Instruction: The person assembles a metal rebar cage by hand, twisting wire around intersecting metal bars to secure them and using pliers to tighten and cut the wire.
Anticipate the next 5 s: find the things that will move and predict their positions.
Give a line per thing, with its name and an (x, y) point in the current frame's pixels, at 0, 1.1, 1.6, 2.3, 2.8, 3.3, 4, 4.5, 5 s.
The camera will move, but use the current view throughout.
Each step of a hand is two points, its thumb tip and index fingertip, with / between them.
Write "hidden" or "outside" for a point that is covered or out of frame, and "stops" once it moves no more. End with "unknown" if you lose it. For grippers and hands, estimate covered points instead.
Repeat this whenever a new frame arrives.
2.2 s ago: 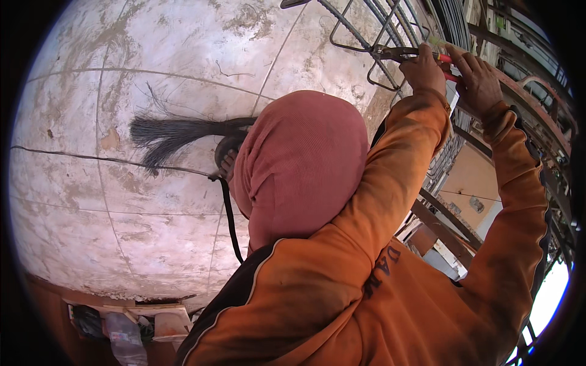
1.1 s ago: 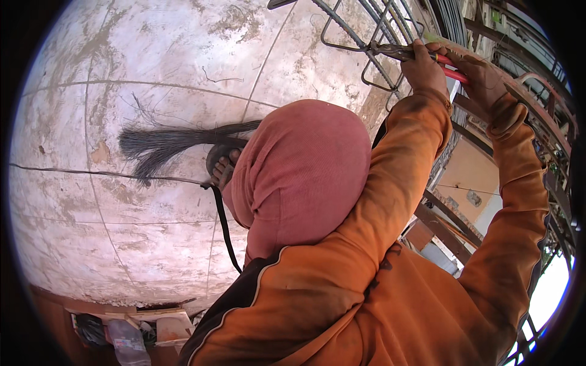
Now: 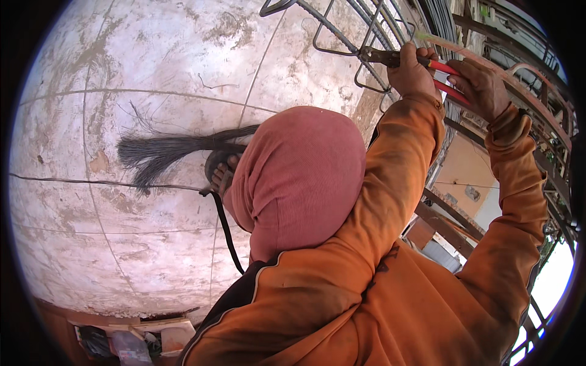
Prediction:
red-handled pliers: (417, 66) (416, 70) (415, 70) (415, 78) (425, 89) (369, 145) (347, 138) (330, 113) (288, 101)
left hand: (406, 42)/(412, 48) (399, 44)/(409, 52) (389, 41)/(406, 45) (385, 44)/(398, 51) (407, 54)/(411, 62) (280, 41)/(277, 44) (287, 33)/(297, 29) (285, 38)/(293, 40) outside
right hand: (455, 85)/(450, 61) (450, 100)/(457, 103) (451, 95)/(454, 81) (450, 96)/(446, 104) (448, 136)/(434, 141) (380, 192)/(371, 188) (360, 181)/(350, 181) (344, 143)/(339, 145) (303, 129)/(299, 129)

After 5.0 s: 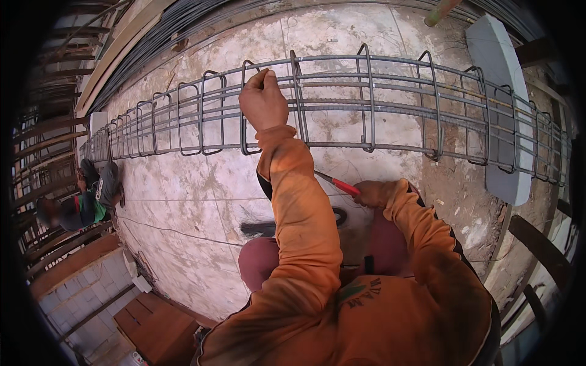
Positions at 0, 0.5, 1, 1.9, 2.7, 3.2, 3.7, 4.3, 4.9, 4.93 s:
red-handled pliers: (335, 183) (334, 190) (336, 192) (330, 189) (319, 211) (304, 230) (303, 185) (320, 192) (266, 209) (265, 210)
short piece of tie wire: (264, 198) (264, 198) (264, 198) (264, 198) (264, 198) (264, 198) (264, 198) (264, 198) (218, 216) (221, 216)
left hand: (266, 75)/(263, 74) (290, 71)/(282, 66) (295, 69)/(290, 64) (293, 67)/(289, 62) (273, 84)/(268, 85) (239, 209)/(282, 221) (274, 225)/(294, 211) (249, 217)/(260, 218) (207, 229)/(216, 227) (211, 229)/(220, 226)
right hand: (355, 203)/(357, 203) (358, 206)/(360, 205) (358, 206)/(359, 204) (356, 208)/(358, 206) (357, 232)/(355, 228) (341, 255)/(336, 253) (326, 232)/(320, 223) (338, 221)/(325, 197) (282, 220)/(276, 205) (276, 224)/(271, 207)

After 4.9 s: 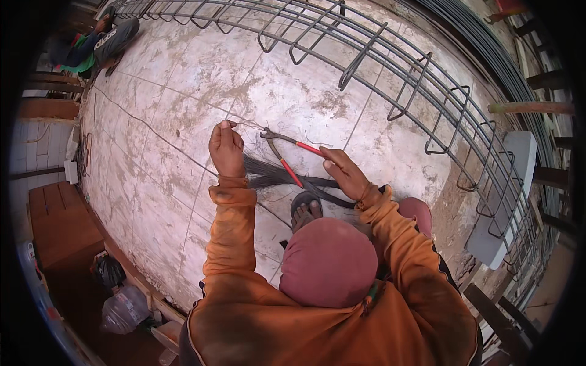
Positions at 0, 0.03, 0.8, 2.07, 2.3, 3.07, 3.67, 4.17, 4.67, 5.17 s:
short piece of tie wire: (245, 121) (252, 122) (443, 142) hidden hidden hidden hidden hidden hidden hidden
left hand: (229, 123)/(240, 128) (237, 125)/(248, 130) (364, 185)/(352, 190) (103, 26)/(152, 51) unknown
right hand: (328, 166)/(325, 149) (322, 166)/(318, 148) (388, 148)/(370, 146) (31, 156)/(91, 195) unknown

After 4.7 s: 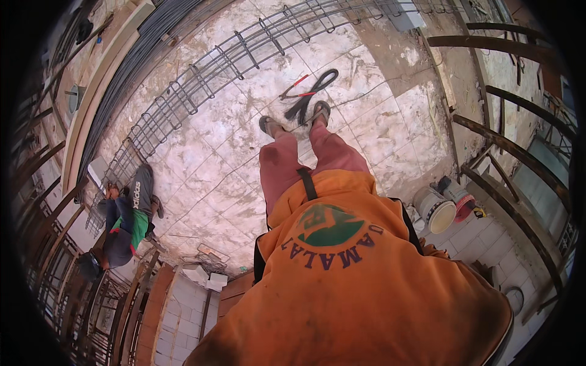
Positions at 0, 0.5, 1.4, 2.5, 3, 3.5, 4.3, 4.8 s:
short piece of tie wire: hidden hidden hidden (323, 128) (294, 91) (276, 59) (265, 57) (256, 64)
left hand: (263, 253)/(263, 247) (248, 251)/(248, 245) (223, 239)/(225, 232) unknown
right hand: (378, 224)/(377, 223) (377, 273)/(374, 272) (351, 257)/(346, 255) (323, 132)/(322, 131) (295, 96)/(294, 96) (277, 64)/(276, 65) (266, 64)/(264, 64) (263, 66)/(261, 67)

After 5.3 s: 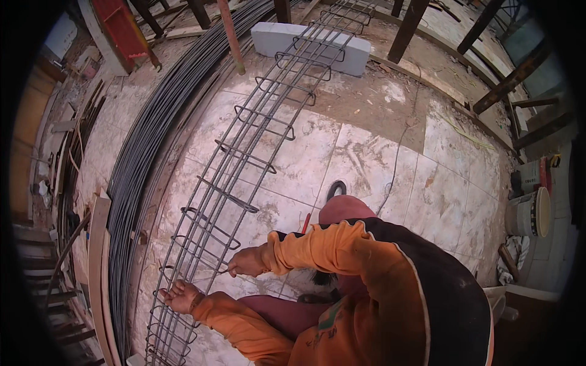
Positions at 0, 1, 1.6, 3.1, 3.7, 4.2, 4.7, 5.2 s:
short piece of tie wire: (220, 272) hidden (220, 263) (257, 201) (257, 196) stops
left hand: (163, 298)/(156, 289) (167, 308)/(164, 296) (191, 256)/(199, 245) (251, 217)/(258, 211) (259, 204)/(258, 201) (259, 203)/(258, 199) stops
right hand: (234, 274)/(237, 277) (239, 271)/(227, 258) (231, 264)/(229, 267) (255, 195)/(251, 189) (242, 197)/(243, 187) stops

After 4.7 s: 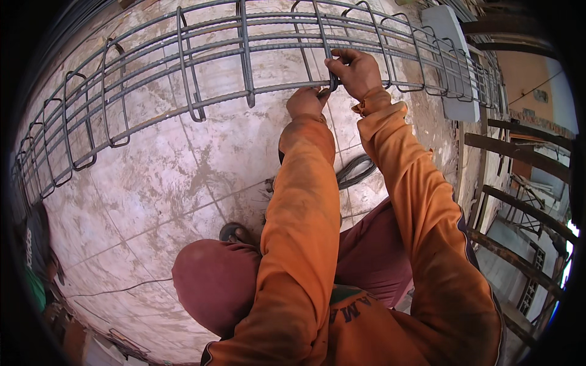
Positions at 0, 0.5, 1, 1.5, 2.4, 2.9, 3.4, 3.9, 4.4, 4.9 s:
short piece of tie wire: (330, 80) (332, 81) (332, 81) (324, 79) (276, 93) (251, 90) (283, 106) (342, 104) (329, 77) (323, 78)
left hand: (314, 86)/(318, 83) (318, 87)/(320, 83) (316, 87)/(318, 83) (309, 87)/(312, 84) (252, 76)/(277, 61) (248, 52)/(244, 46) (250, 67)/(258, 63) (320, 86)/(306, 81) (339, 70)/(327, 66) (333, 61)/(324, 64)
right hand: (328, 62)/(335, 56) (331, 61)/(338, 54) (329, 62)/(336, 54) (324, 62)/(332, 54) (281, 103)/(280, 127) (280, 110)/(264, 102) (311, 123)/(291, 130) (365, 128)/(350, 128) (330, 90)/(319, 86) (327, 87)/(316, 83)

